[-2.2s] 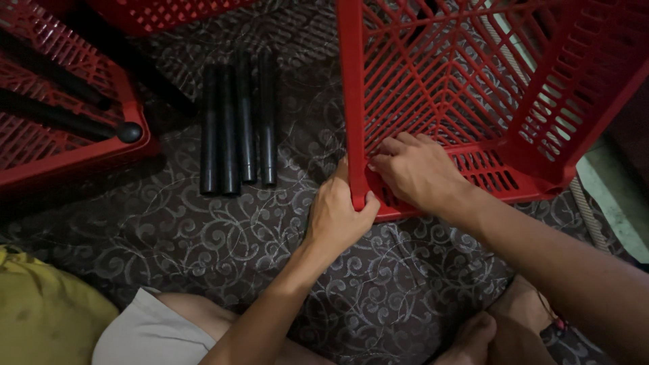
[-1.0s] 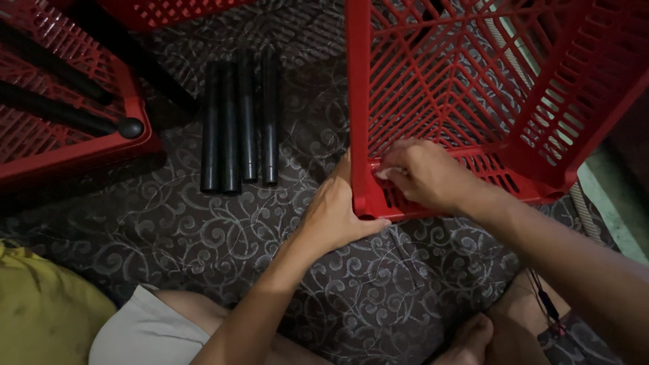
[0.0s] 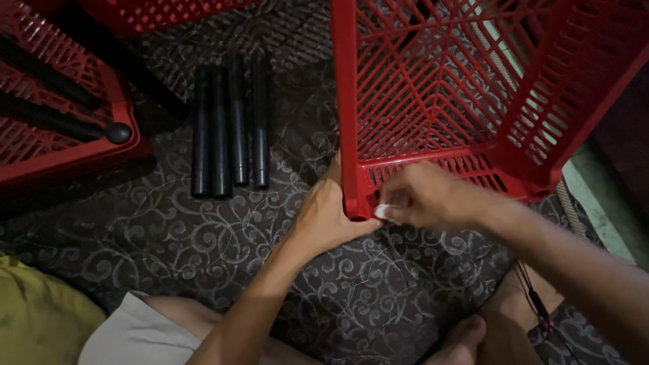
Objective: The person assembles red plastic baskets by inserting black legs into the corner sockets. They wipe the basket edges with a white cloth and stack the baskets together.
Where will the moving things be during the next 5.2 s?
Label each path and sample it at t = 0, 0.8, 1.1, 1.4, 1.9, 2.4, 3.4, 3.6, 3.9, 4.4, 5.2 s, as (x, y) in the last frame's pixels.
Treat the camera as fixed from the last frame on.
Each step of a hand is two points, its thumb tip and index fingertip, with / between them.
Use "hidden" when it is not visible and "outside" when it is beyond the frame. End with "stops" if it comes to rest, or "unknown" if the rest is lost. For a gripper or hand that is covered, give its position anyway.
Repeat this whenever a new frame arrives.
small white cloth: (383, 211) (399, 200) (397, 206) (397, 193) (389, 185) (396, 191) (393, 175) (390, 164) (375, 164) (403, 156) (389, 160)
left hand: (380, 222)/(361, 144) (381, 201)/(339, 136) (381, 202)/(340, 134) (384, 203)/(342, 135) (382, 201)/(348, 137) stops
right hand: (383, 216)/(388, 215) (404, 203)/(398, 201) (406, 213)/(396, 208) (401, 199)/(401, 191) (387, 187)/(392, 180) (398, 197)/(395, 190) (393, 179)/(398, 171) (387, 167)/(391, 157) (379, 166)/(377, 155) (401, 158)/(401, 146) (396, 163)/(391, 158)

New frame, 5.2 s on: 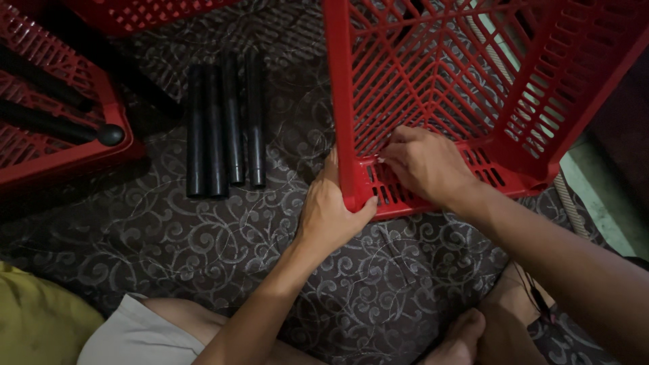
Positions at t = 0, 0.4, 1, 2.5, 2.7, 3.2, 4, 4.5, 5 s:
small white cloth: (382, 159) (388, 168) (390, 185) (407, 191) (404, 188) (397, 193) (412, 200) (399, 181) (404, 201)
red plastic basket: (455, 93) (455, 92) (460, 90) (462, 78) (465, 78) (468, 81) (460, 85) stops
left hand: (374, 198)/(342, 135) (374, 201)/(343, 139) (383, 225)/(344, 137) (385, 216)/(387, 193) (383, 218)/(389, 196) (385, 222)/(390, 198) (385, 219)/(384, 194) (386, 213)/(387, 191) (386, 217)/(385, 185)
right hand: (390, 162)/(384, 157) (389, 171)/(390, 163) (394, 187)/(393, 182) (409, 198)/(405, 186) (413, 193)/(407, 185) (403, 196)/(403, 189) (417, 202)/(420, 198) (399, 183)/(402, 177) (409, 202)/(409, 199)

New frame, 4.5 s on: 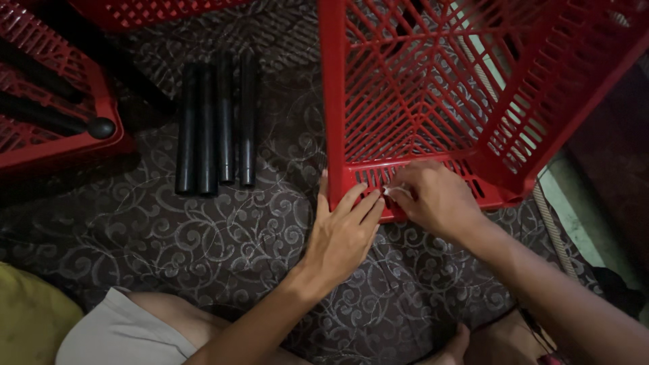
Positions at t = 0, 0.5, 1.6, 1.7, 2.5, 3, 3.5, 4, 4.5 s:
small white cloth: (391, 190) (396, 209) (387, 168) (384, 164) (389, 169) (379, 163) (395, 170) (391, 164) (402, 194)
right hand: (391, 191)/(394, 186) (401, 211)/(401, 207) (387, 169)/(389, 162) (382, 166)/(387, 157) (387, 170)/(387, 159) (388, 171)/(385, 162) (398, 172)/(400, 166) (392, 165)/(392, 160) (404, 194)/(400, 190)

